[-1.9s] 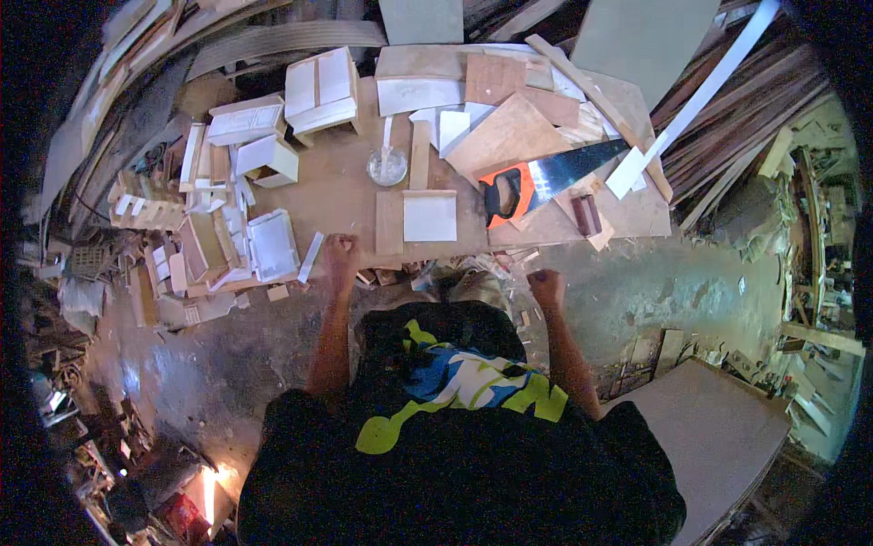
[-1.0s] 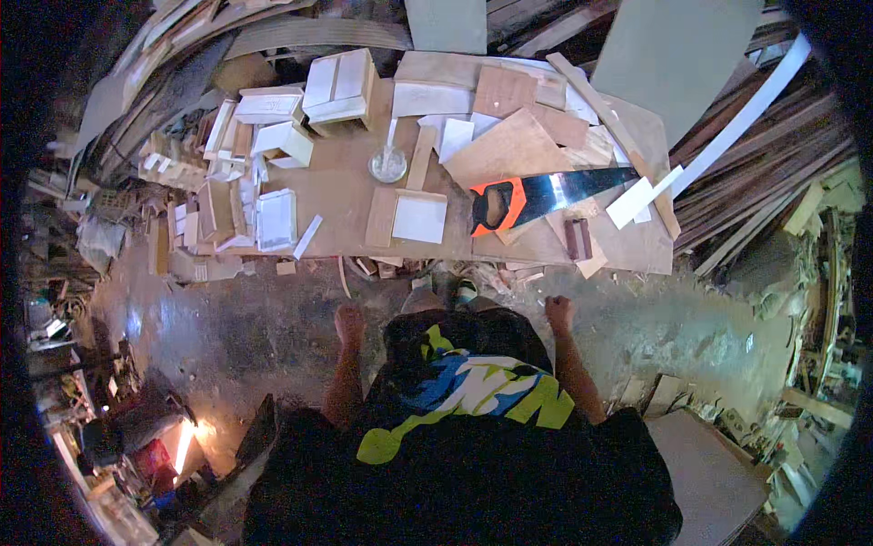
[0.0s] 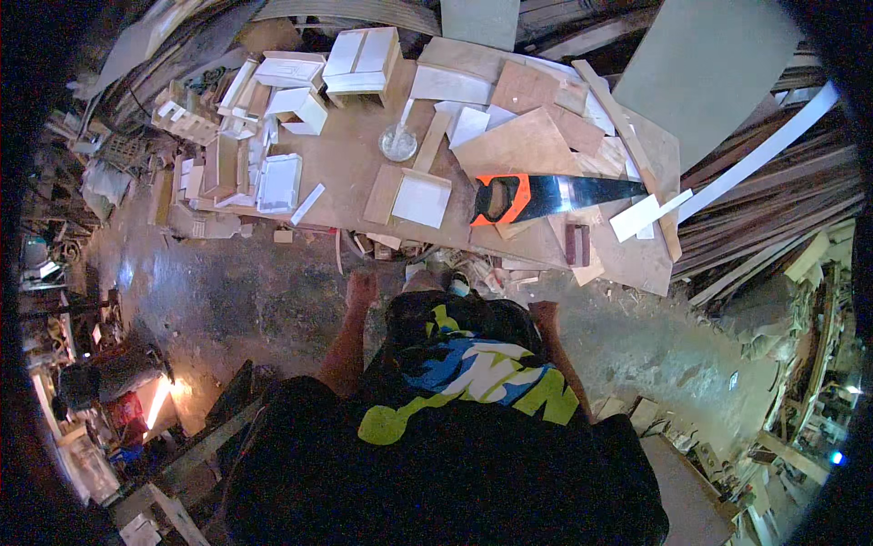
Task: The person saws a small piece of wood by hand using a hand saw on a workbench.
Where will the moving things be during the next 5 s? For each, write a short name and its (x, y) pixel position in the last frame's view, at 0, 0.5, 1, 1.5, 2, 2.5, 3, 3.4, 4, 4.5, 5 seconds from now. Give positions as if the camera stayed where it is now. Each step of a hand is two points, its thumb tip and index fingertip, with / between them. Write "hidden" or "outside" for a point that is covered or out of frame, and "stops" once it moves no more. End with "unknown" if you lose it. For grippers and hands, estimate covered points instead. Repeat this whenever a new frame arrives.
left hand: (375, 280)/(368, 285) (377, 278)/(371, 279) (376, 279)/(373, 283) (373, 269)/(369, 275) (382, 282)/(380, 282) (383, 274)/(376, 274) (391, 276)/(387, 274) (386, 279)/(383, 279) (387, 282)/(384, 279) (384, 285)/(380, 280) (379, 286)/(376, 285)
right hand: (530, 305)/(536, 310) (529, 295)/(532, 303) (523, 299)/(531, 306) (520, 302)/(527, 304) (521, 303)/(528, 303) (525, 303)/(529, 306) (525, 303)/(528, 308) (525, 302)/(527, 314) (522, 309)/(527, 309) (524, 288)/(527, 293) (575, 241)/(591, 244)

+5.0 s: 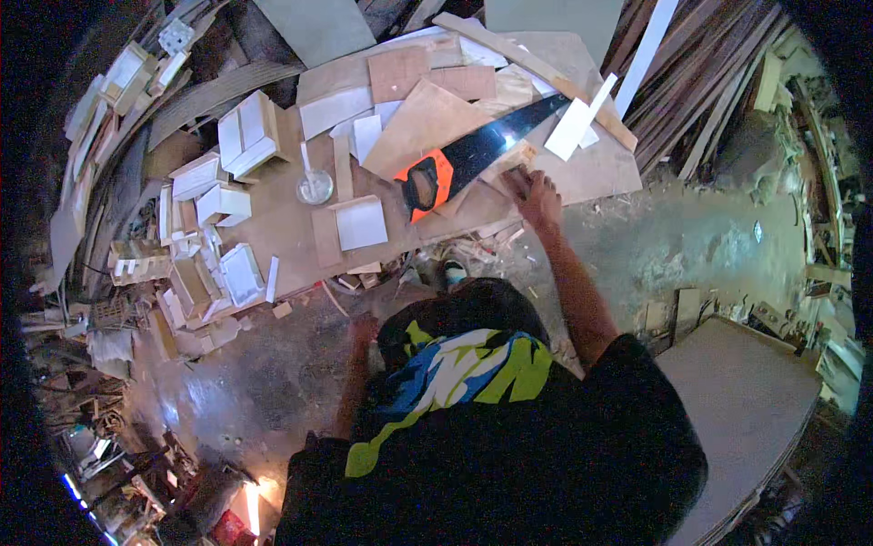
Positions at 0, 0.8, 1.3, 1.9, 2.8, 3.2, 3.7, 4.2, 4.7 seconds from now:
small dark brown block: (518, 183) (557, 166) stops
left hand: (373, 315)/(371, 316) (355, 322)/(357, 324) (348, 312)/(353, 313) (324, 216)/(322, 205) (358, 209)/(371, 185) (356, 209)/(371, 186) (370, 209)/(375, 190) (378, 205)/(380, 191) (376, 203)/(378, 192)
right hand: (518, 186)/(535, 179) (518, 171)/(525, 157) (401, 196)/(408, 175) (404, 220)/(408, 198) (405, 246)/(407, 249) (402, 250)/(405, 253) (404, 256)/(407, 263) (416, 258)/(418, 260) (412, 254)/(415, 257)

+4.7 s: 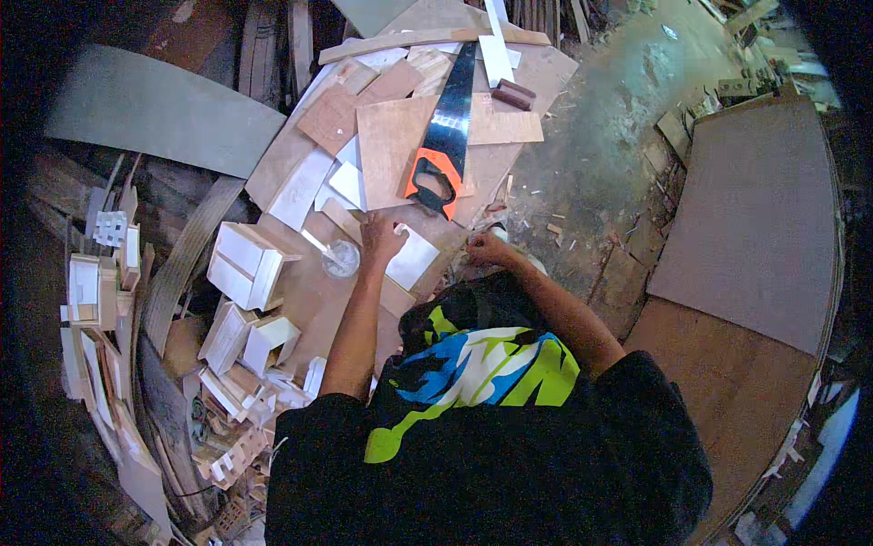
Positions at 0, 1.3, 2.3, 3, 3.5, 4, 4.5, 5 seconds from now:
hand saw with orange and black handle: (446, 135) (446, 135) (444, 136) (448, 128) (510, 109) (611, 84) (652, 83) (654, 106)
left hand: (404, 233)/(398, 223) (361, 247)/(356, 242) (423, 338)/(436, 334) (473, 357)/(489, 358) (453, 304)/(456, 304) (428, 215)/(433, 221) (424, 215)/(424, 219) (425, 222)/(441, 229)
right hand: (465, 250)/(468, 251) (473, 251)/(475, 250) (442, 201)/(428, 185) (421, 205)/(421, 183) (529, 184)/(531, 176) (710, 119)/(702, 111) (715, 136)/(713, 114) (662, 113)/(664, 115)

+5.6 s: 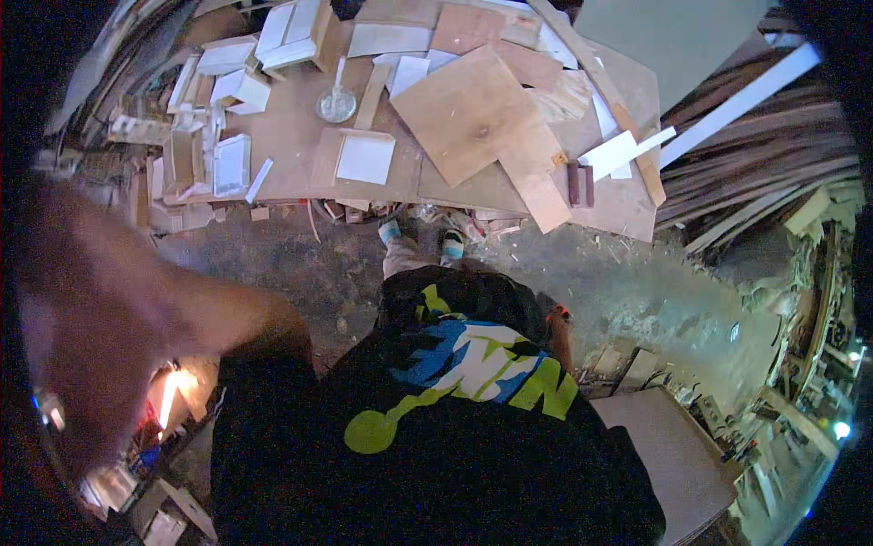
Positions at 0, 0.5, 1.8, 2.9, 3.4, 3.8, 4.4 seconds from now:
hand saw with orange and black handle: (554, 308) (542, 274) (465, 313) (540, 325) (574, 153) (544, 143) (527, 148)
reddish-brown plywood board: (491, 44) (491, 44) (491, 44) (391, 56) (395, 114) (383, 151) (371, 237)
right hand: (558, 307)/(554, 311) (539, 275)/(538, 279) (461, 312)/(461, 319) (519, 318)/(522, 316) (520, 206)/(532, 194) (495, 193)/(504, 178) (444, 206)/(452, 189)

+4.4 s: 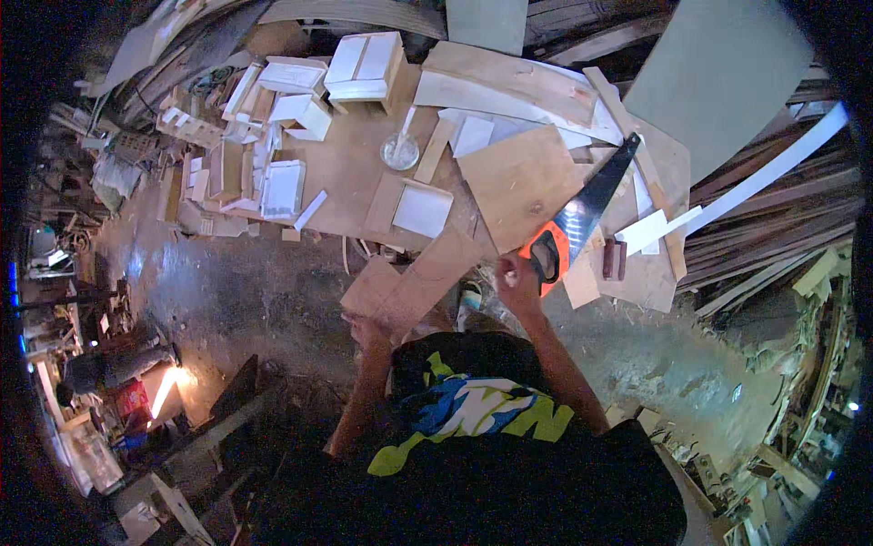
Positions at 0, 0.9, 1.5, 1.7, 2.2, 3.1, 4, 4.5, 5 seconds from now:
reddish-brown plywood board: (413, 284) (410, 281) (432, 277) (443, 275) stops
left hand: (348, 305)/(364, 299) (382, 334)/(375, 314) (413, 342)/(412, 303) (425, 341)/(424, 300) (416, 343)/(422, 298) (411, 348)/(418, 302) (416, 335)/(415, 296) (414, 343)/(416, 302) (416, 344)/(420, 305)
right hand: (497, 270)/(506, 255) (450, 230)/(439, 233) (443, 247)/(463, 224) (451, 243)/(463, 228) (445, 238)/(452, 234) (445, 241)/(452, 226) (439, 247)/(447, 250) stops

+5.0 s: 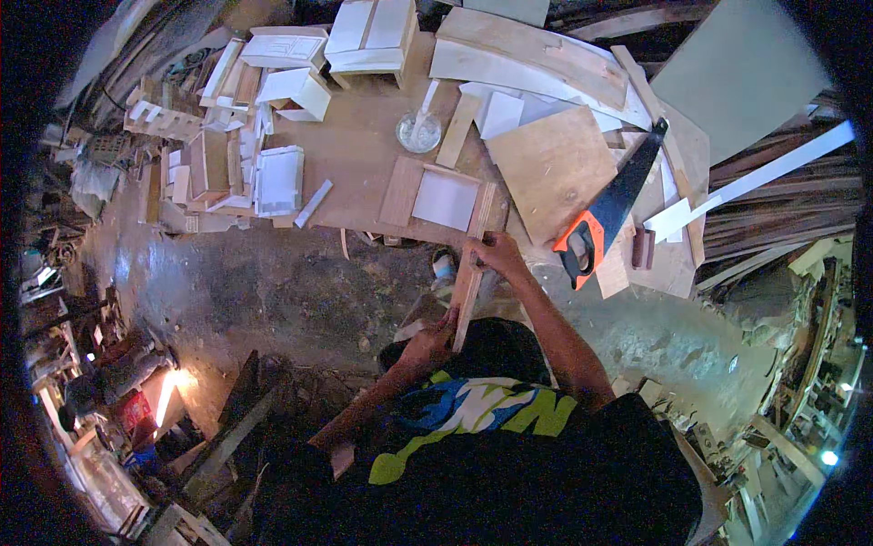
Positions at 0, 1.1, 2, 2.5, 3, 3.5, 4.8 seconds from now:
left hand: (449, 347)/(452, 306) (454, 343)/(451, 303) (452, 246)/(465, 258) (461, 241)/(479, 247) stops

